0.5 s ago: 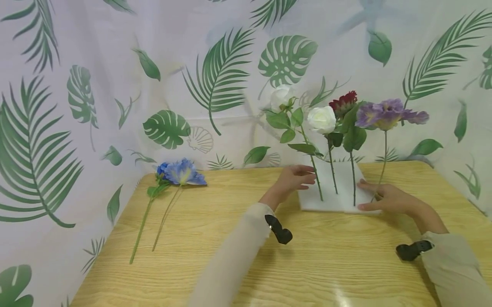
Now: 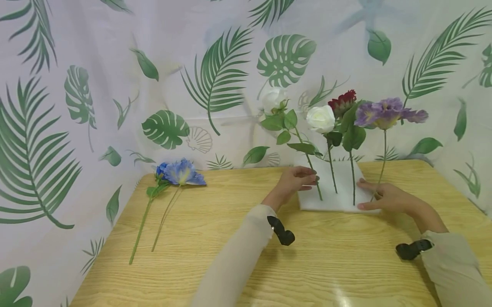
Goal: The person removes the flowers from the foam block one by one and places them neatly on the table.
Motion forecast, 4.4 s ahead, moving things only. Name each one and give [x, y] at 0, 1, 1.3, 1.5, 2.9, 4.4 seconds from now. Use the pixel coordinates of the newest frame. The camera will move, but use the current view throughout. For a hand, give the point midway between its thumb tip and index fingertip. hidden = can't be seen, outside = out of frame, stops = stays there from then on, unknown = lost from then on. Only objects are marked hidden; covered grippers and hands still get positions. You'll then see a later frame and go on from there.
white rose with light green stem: [298, 135] [304, 133] [303, 133] [303, 133] [292, 134] [277, 130]
left hand: [317, 173] [321, 175] [320, 174] [320, 174] [310, 170] [282, 173]

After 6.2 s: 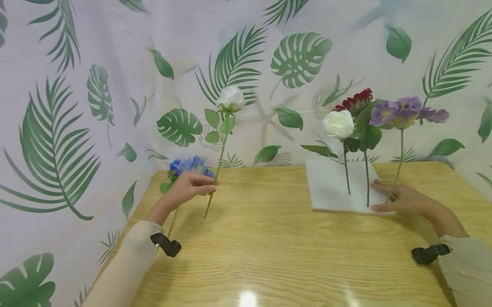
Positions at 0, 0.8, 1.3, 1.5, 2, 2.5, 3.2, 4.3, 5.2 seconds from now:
white rose with light green stem: [224, 145] [218, 166] [216, 178] [216, 181] [215, 189] [211, 194] [209, 197] stops
left hand: [226, 182] [218, 196] [216, 202] [216, 204] [216, 209] [212, 214] [210, 216] stops

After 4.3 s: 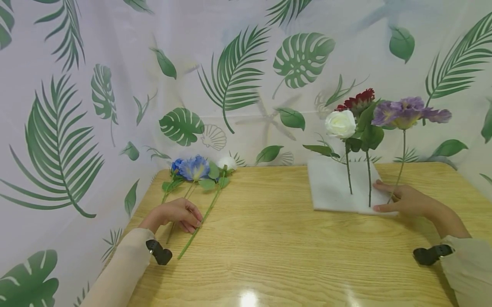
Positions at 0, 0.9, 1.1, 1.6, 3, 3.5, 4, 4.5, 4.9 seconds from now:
white rose with light green stem: [213, 200] [212, 199] [212, 199] [213, 199] [222, 195] stops
left hand: [212, 218] [212, 217] [212, 217] [212, 217] [267, 177] [318, 172] [342, 174] [351, 178] [353, 178]

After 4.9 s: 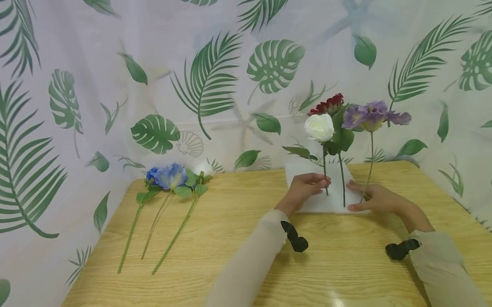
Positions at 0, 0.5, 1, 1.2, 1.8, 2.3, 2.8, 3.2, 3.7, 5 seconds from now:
white rose with dark stem: [324, 153] [325, 151] [316, 138] [319, 138] [314, 130] [291, 129] [266, 136] [249, 140] [231, 155] [218, 182]
left hand: [328, 178] [329, 177] [324, 171] [324, 170] [312, 167] [290, 168] [266, 173] [250, 179] [234, 188] [215, 207]

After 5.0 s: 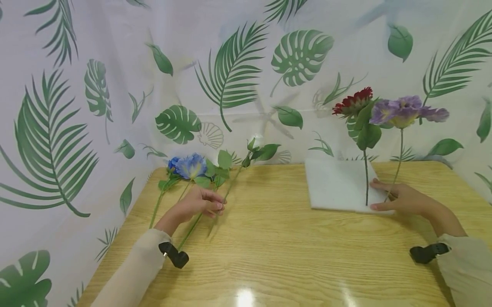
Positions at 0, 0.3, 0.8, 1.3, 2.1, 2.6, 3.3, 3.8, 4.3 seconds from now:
white rose with dark stem: [237, 175] [238, 182] [236, 188] [234, 191] [227, 193] stops
left hand: [233, 200] [234, 203] [234, 207] [232, 208] [229, 209] stops

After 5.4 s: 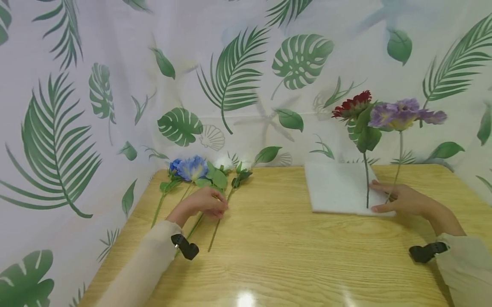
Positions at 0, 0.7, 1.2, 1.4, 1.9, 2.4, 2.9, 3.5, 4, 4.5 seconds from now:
left hand: [237, 202] [316, 177] [357, 172] [363, 170] [368, 178] [370, 185] [370, 188] stops

